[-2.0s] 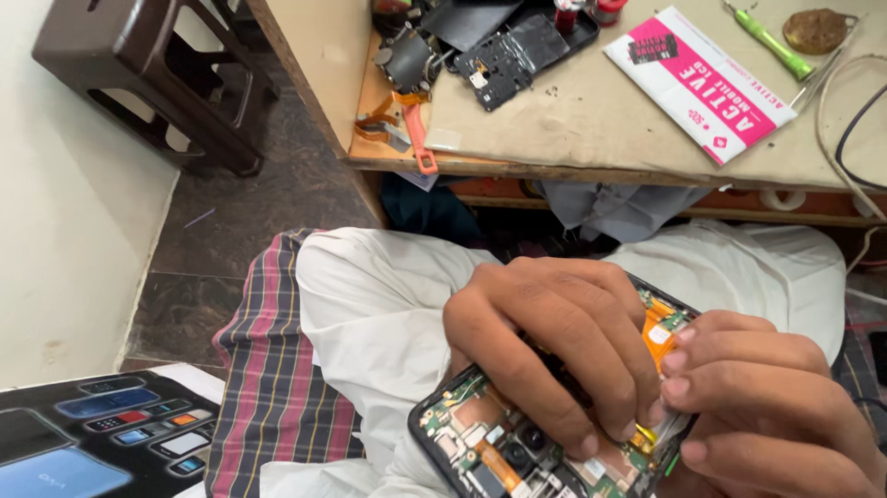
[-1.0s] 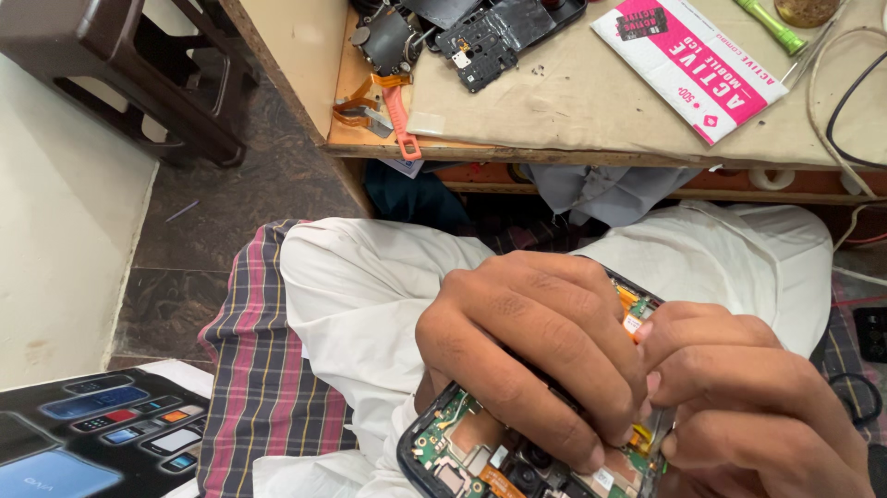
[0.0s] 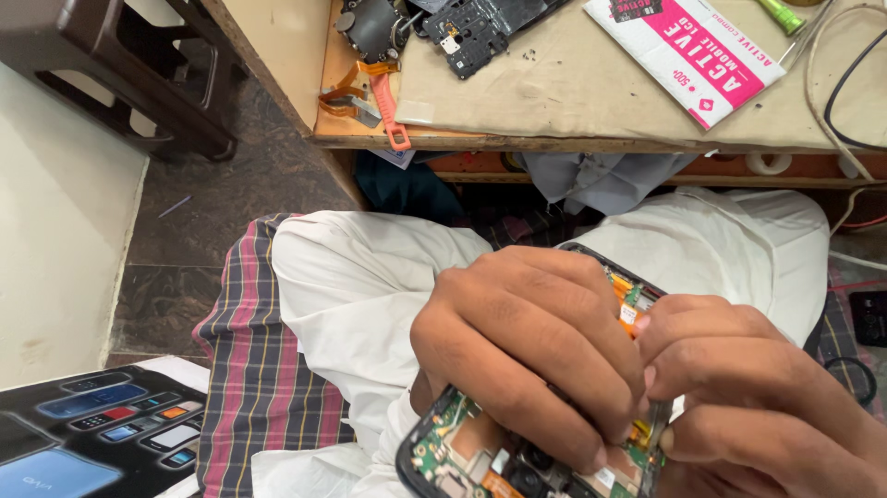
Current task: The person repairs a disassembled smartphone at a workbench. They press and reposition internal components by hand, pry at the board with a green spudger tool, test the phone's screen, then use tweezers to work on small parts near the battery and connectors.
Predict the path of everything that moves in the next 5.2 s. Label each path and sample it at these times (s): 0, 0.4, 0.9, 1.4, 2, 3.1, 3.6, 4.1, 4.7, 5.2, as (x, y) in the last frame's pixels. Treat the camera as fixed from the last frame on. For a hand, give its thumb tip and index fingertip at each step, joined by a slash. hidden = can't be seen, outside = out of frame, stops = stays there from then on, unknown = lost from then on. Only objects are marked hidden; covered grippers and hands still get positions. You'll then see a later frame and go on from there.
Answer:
opened smartphone: (552, 412) (563, 405) (597, 399) (617, 382) (603, 212) (681, 390) (627, 221) (596, 196) stops
left hand: (508, 480)/(591, 454) (445, 440)/(597, 441) (493, 432)/(629, 433) (542, 400)/(655, 375) (667, 234)/(648, 197) outside/(721, 431) (694, 256)/(667, 219) (635, 189)/(622, 151) (636, 181)/(621, 144) (629, 181)/(611, 145)
right hand: (636, 417)/(687, 415) (636, 407)/(733, 400) (662, 422)/(762, 406) (673, 406)/(789, 368) (665, 243)/(722, 212) (732, 408)/(806, 356) (686, 260)/(728, 243) (645, 226)/(684, 182) (644, 223)/(693, 181) (643, 219)/(680, 181)

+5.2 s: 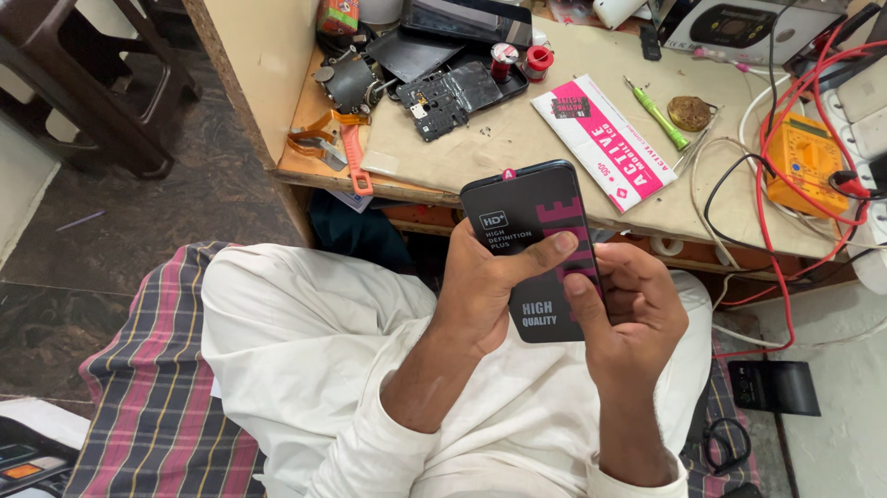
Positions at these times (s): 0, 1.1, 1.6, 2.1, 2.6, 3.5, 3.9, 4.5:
opened smartphone: (535, 252) (533, 252) (531, 252) (530, 251) (531, 253) (514, 313) (532, 289) (590, 230)
left hand: (566, 244)/(553, 214) (561, 238)/(550, 213) (561, 240)/(547, 212) (561, 240)/(549, 213) (562, 242)/(554, 215) (543, 365)/(517, 314) (525, 271)/(539, 166) (552, 200)/(584, 155)
right hand: (574, 278)/(603, 250) (570, 274)/(595, 245) (569, 274)/(594, 245) (568, 274)/(594, 244) (567, 274)/(602, 241) (556, 317)/(567, 288) (585, 306)/(586, 276) (630, 248)/(629, 230)

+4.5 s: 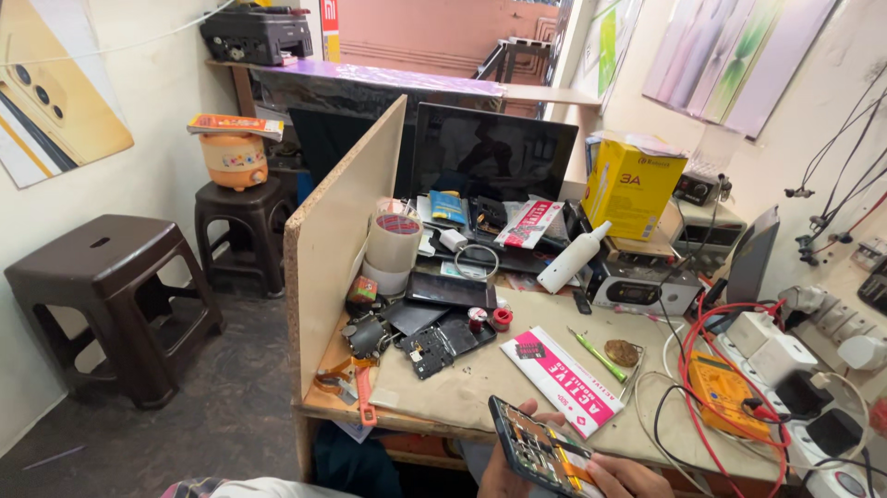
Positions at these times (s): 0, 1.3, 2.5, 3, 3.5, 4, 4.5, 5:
opened smartphone: (552, 454) (522, 465) (518, 431) (490, 439) (491, 440) (491, 442) (492, 446) (496, 454)
left hand: (513, 428)/(533, 393) outside/(506, 408) (478, 438)/(524, 418) (466, 440)/(476, 403) (465, 435)/(479, 407) (466, 433)/(479, 408) (468, 437)/(482, 406) (475, 435)/(480, 403)
right hand: (592, 471)/(587, 454) outside/(565, 487) outside unknown

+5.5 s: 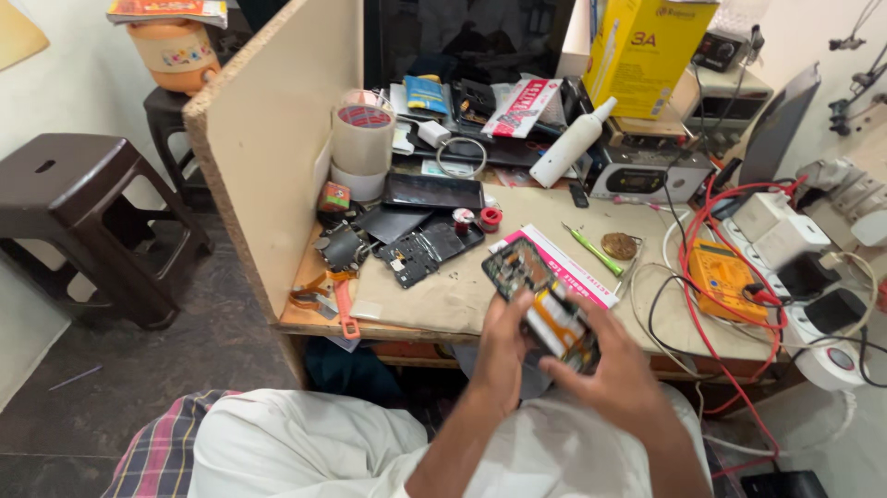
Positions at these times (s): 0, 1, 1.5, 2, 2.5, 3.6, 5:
opened smartphone: (543, 307) (546, 261) (552, 276) (543, 280) (547, 288) (546, 276) (533, 278)
pink and white LCD packet: (571, 270) (546, 290) stops
left hand: (526, 297)/(536, 281) (536, 282)/(529, 272) (501, 293)/(494, 261) (518, 291)/(523, 277) (529, 288)/(532, 280) (515, 283)/(523, 271) (476, 261)/(464, 249)
right hand: (547, 365)/(572, 294) (559, 297)/(573, 255) (575, 314)/(570, 265) (554, 302)/(548, 262) (555, 295)/(553, 262) (577, 213)/(570, 208) (502, 267)/(502, 280)

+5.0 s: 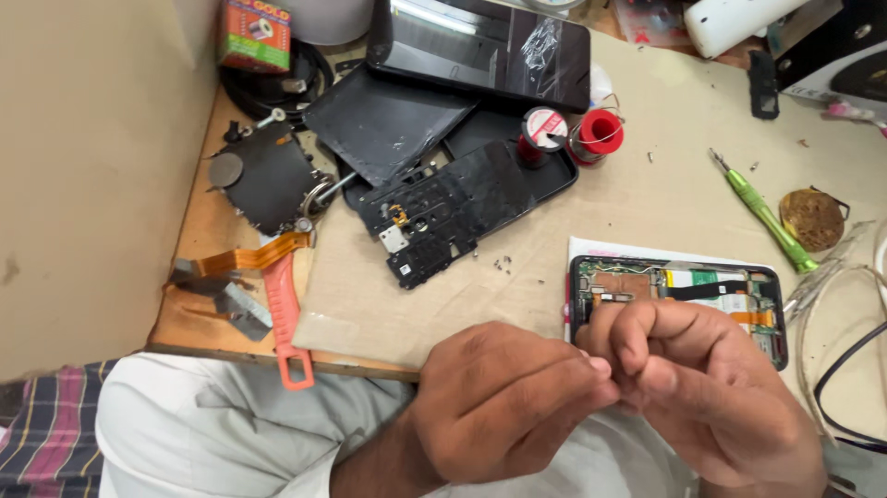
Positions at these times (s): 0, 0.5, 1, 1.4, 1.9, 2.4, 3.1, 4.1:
left hand: (615, 390)/(596, 369) (583, 410)/(575, 393) (568, 424)/(598, 417) (568, 422)/(595, 410) (565, 434)/(589, 424) (562, 450)/(577, 444) (501, 325)/(500, 311) (593, 278)/(591, 255)
right hand: (658, 373)/(638, 375) (634, 389)/(621, 387) (648, 231)/(652, 224) (602, 224)/(604, 213) (563, 255)/(563, 238) (486, 285)/(494, 271) (734, 223)/(756, 199) (796, 230)/(804, 210)

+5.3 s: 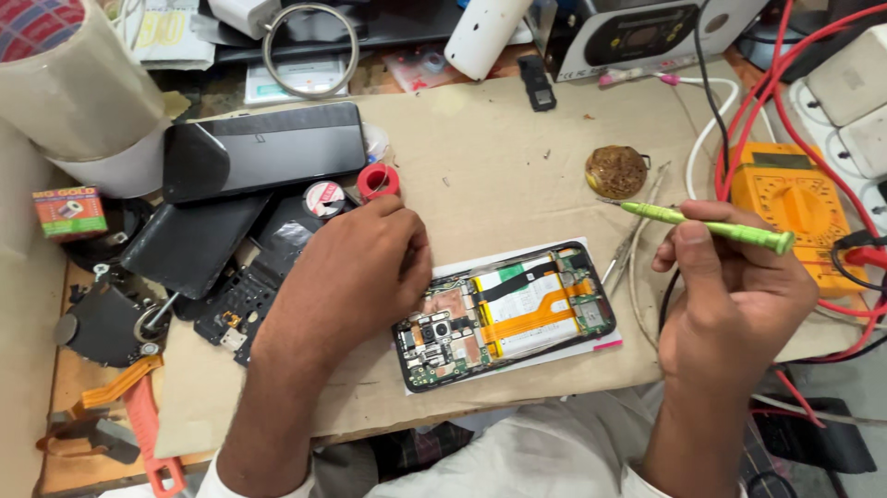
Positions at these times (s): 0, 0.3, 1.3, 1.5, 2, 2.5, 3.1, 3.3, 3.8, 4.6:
opened smartphone: (503, 317) (503, 317) (503, 317) (503, 317) (503, 317) (503, 317) (503, 317) (503, 317) (503, 317) (481, 331)
green precision screwdriver: (704, 225) (701, 222) (706, 247) (646, 261) (496, 273) (501, 273) (510, 273) (519, 274) (535, 268) outside
left hand: (422, 253)/(407, 255) (427, 260)/(413, 250) (438, 246)/(438, 227) (425, 237)/(422, 218) (378, 200)/(380, 181) (412, 254)/(419, 234) (429, 261)/(427, 250) (432, 261)/(430, 249) (422, 275)/(422, 260) (397, 476)/(383, 446)
right hand: (681, 223)/(688, 216) (667, 221)/(678, 207) (705, 244)/(703, 243) (637, 252)/(643, 250) (510, 270)/(519, 254) (513, 272)/(519, 254) (523, 279)/(530, 254) (525, 280)/(532, 255) (542, 275)/(543, 257) (517, 382)/(522, 356)

